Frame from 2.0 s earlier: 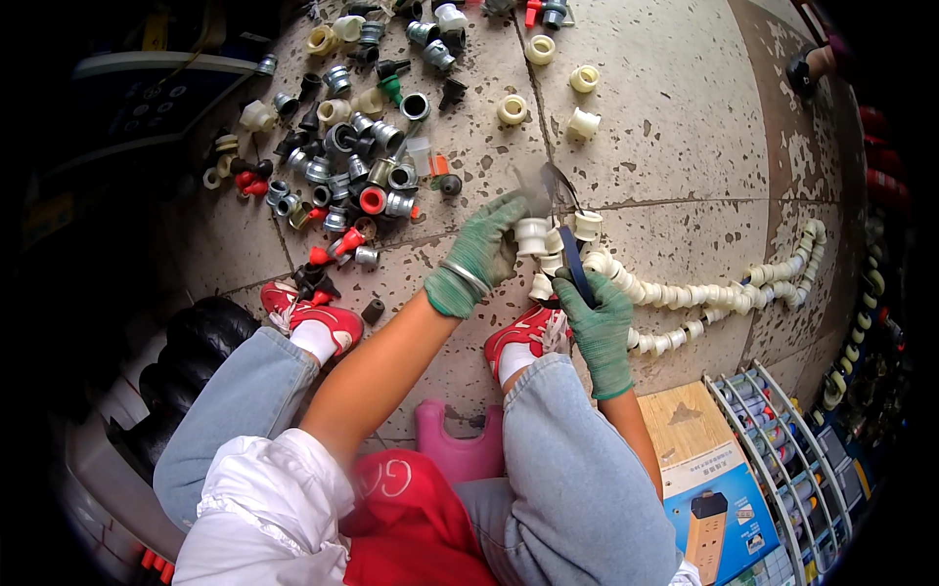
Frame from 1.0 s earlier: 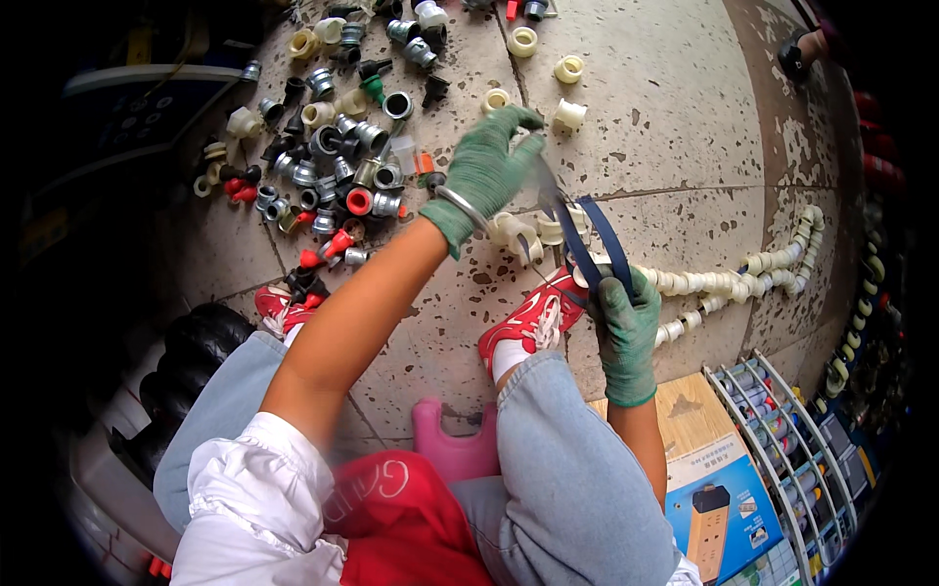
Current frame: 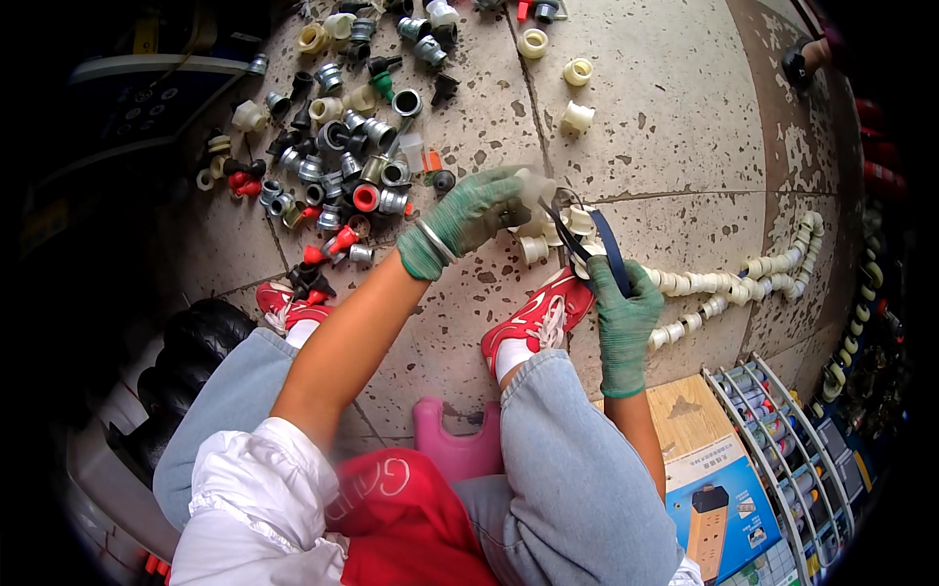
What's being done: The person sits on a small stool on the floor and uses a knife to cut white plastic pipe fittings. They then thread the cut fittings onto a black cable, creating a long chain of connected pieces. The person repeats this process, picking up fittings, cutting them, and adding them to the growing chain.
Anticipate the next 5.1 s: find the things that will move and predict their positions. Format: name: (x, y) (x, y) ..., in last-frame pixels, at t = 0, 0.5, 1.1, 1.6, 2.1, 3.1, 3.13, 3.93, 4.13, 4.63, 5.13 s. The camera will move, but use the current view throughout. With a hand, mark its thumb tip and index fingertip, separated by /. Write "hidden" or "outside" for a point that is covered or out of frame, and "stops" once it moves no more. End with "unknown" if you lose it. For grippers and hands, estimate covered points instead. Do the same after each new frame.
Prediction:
dark strap strung with white fittings: (681, 284) (687, 284) (698, 279) (685, 282) (681, 284) (702, 277) (704, 278) (693, 283) stops
cream plastic pipe fitting: (578, 117) (578, 117) (555, 154) (537, 183) (563, 205) hidden hidden hidden hidden hidden hidden
cream plastic pipe fitting: (578, 72) (578, 72) (578, 72) (578, 72) (578, 72) (578, 72) (588, 73) (563, 186) (586, 222) hidden hidden
left hand: (516, 179)/(536, 173) (579, 254)/(590, 229) (557, 146)/(577, 130) (526, 160)/(539, 156) (556, 192)/(557, 170) (568, 87)/(593, 68) (567, 91)/(591, 74) (538, 176)/(557, 165) (566, 207)/(580, 185) (608, 249)/(618, 233) (522, 68)/(545, 51)
right hand: (596, 263)/(599, 264) (650, 262)/(643, 242) (649, 270)/(646, 256) (605, 274)/(607, 259) (593, 263)/(598, 252) (646, 277)/(640, 265) (649, 277)/(643, 266) (608, 277)/(605, 270) (600, 273)/(600, 265) (599, 280)/(606, 242) (624, 274)/(618, 260)

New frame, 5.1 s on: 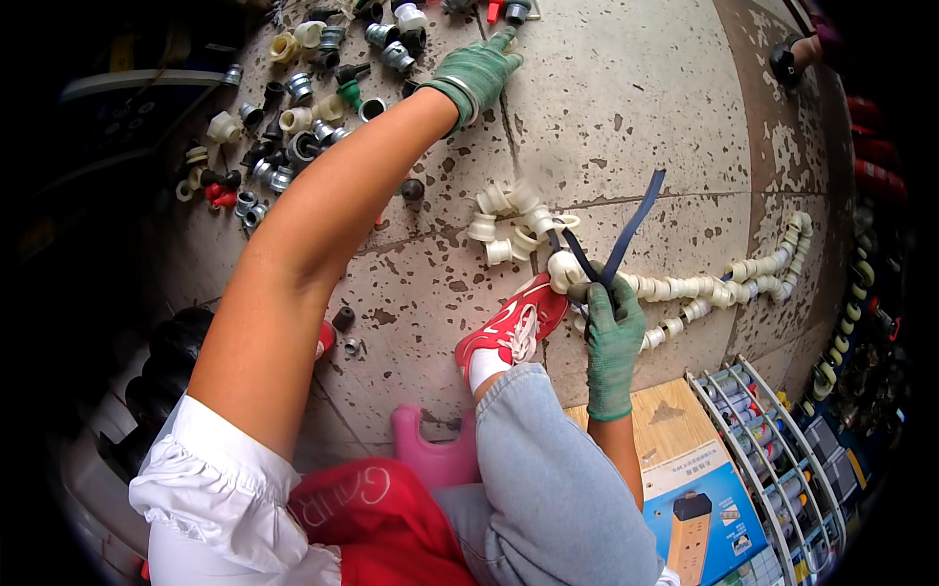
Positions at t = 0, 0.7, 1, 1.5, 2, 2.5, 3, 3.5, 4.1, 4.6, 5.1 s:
dark strap strung with white fittings: (669, 289) (666, 292) (663, 291) (656, 295) (650, 293) (652, 292) (650, 294) (651, 292) (652, 291) (652, 309) (664, 293)
cream plastic pipe fitting: (508, 48) (518, 138) (497, 166) (516, 202) (486, 210) (473, 200) (473, 222) (464, 232) (508, 268) hidden hidden
left hand: (494, 71)/(518, 53) (515, 143)/(520, 132) (483, 155)/(505, 159) (508, 194)/(528, 184) (477, 183)/(499, 184) (459, 184)/(488, 186) (452, 195)/(484, 193) (443, 207)/(474, 206) (506, 261)/(506, 215) (541, 321)/(561, 299) (308, 137)/(308, 123)
right hand: (596, 284)/(590, 268) (579, 289)/(573, 283) (570, 289)/(565, 285) (556, 300)/(552, 288) (550, 289)/(549, 275) (547, 296)/(545, 276) (532, 288)/(532, 276) (536, 284)/(539, 273) (522, 288)/(521, 280) (554, 318)/(546, 294) (574, 284)/(568, 273)

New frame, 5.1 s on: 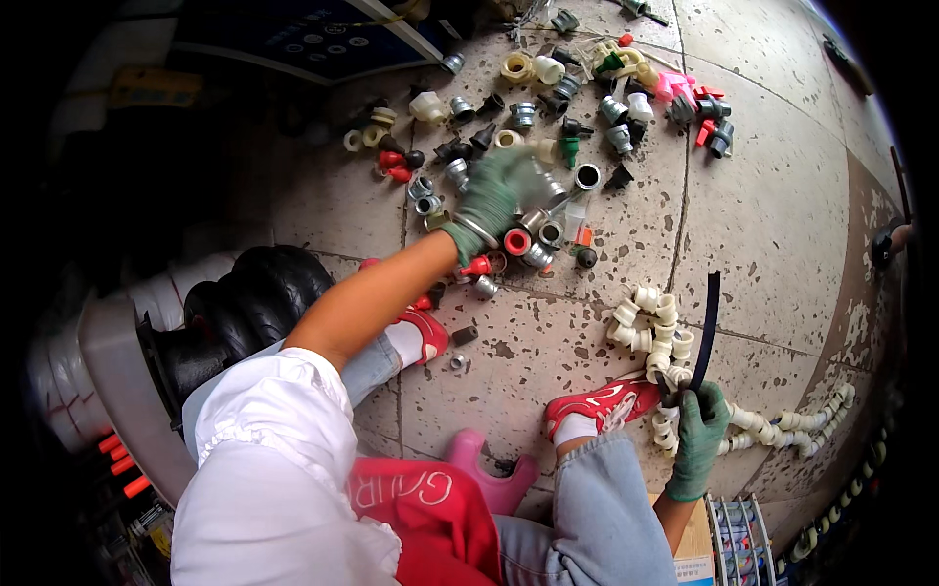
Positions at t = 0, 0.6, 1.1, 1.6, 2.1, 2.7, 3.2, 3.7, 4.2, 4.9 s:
dark strap strung with white fittings: (745, 419) (749, 414) (755, 401) (756, 404) (751, 403) (744, 397) stops
white hexagonal plastic fitting: (547, 69) (547, 69) hidden hidden hidden (591, 162) (666, 281) (578, 181) (529, 142) (529, 142)
left hand: (524, 168)/(526, 154) (399, 98)/(393, 86) (541, 90)/(548, 75) (515, 92)/(521, 76) (500, 106)/(504, 88) (571, 150)/(585, 145) (648, 265)/(669, 270) (576, 195)/(574, 166) (599, 128)/(607, 105) (627, 144)/(621, 121)
right hand: (688, 390)/(687, 380) (686, 371)/(684, 362) (693, 373)/(693, 361) (693, 373)/(691, 359) (682, 369)/(680, 355) (668, 368)/(669, 356) (658, 364)/(660, 353) (671, 367)/(671, 359) (665, 366)/(666, 356) (662, 369)/(661, 361)

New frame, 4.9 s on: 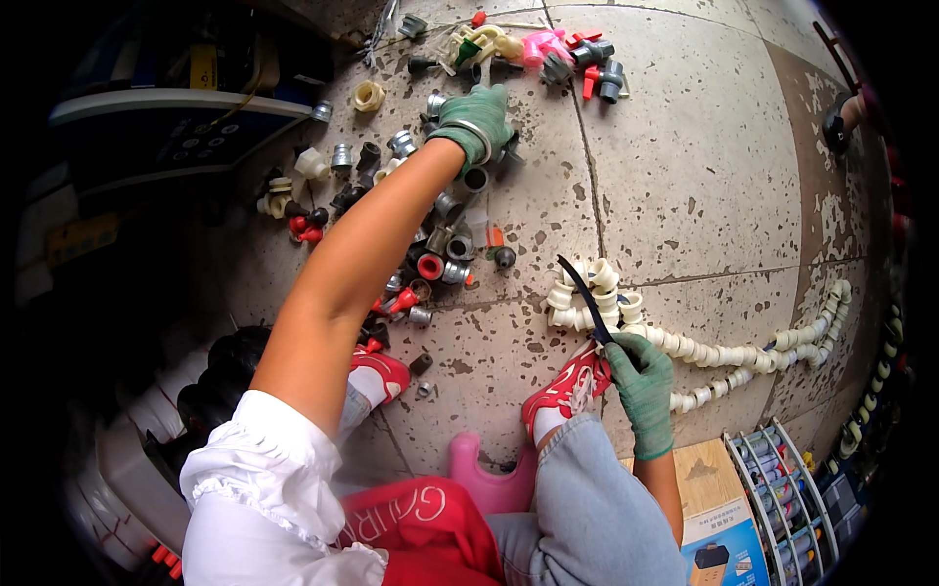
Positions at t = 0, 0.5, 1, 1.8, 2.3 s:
dark strap strung with white fittings: (707, 355) (703, 354) (703, 355) (684, 359) (723, 350)
translucent white plastic fitting: (499, 91) (514, 163) (544, 208) (573, 286) hidden
left hand: (511, 127)/(499, 104) (523, 182)/(506, 126) (530, 204)/(524, 160) (553, 259)/(567, 245) (622, 360)/(635, 349)
right hand: (611, 348)/(610, 338) (609, 347)/(609, 336) (615, 345)/(615, 332) (697, 340)/(702, 326) (581, 409)/(577, 387)

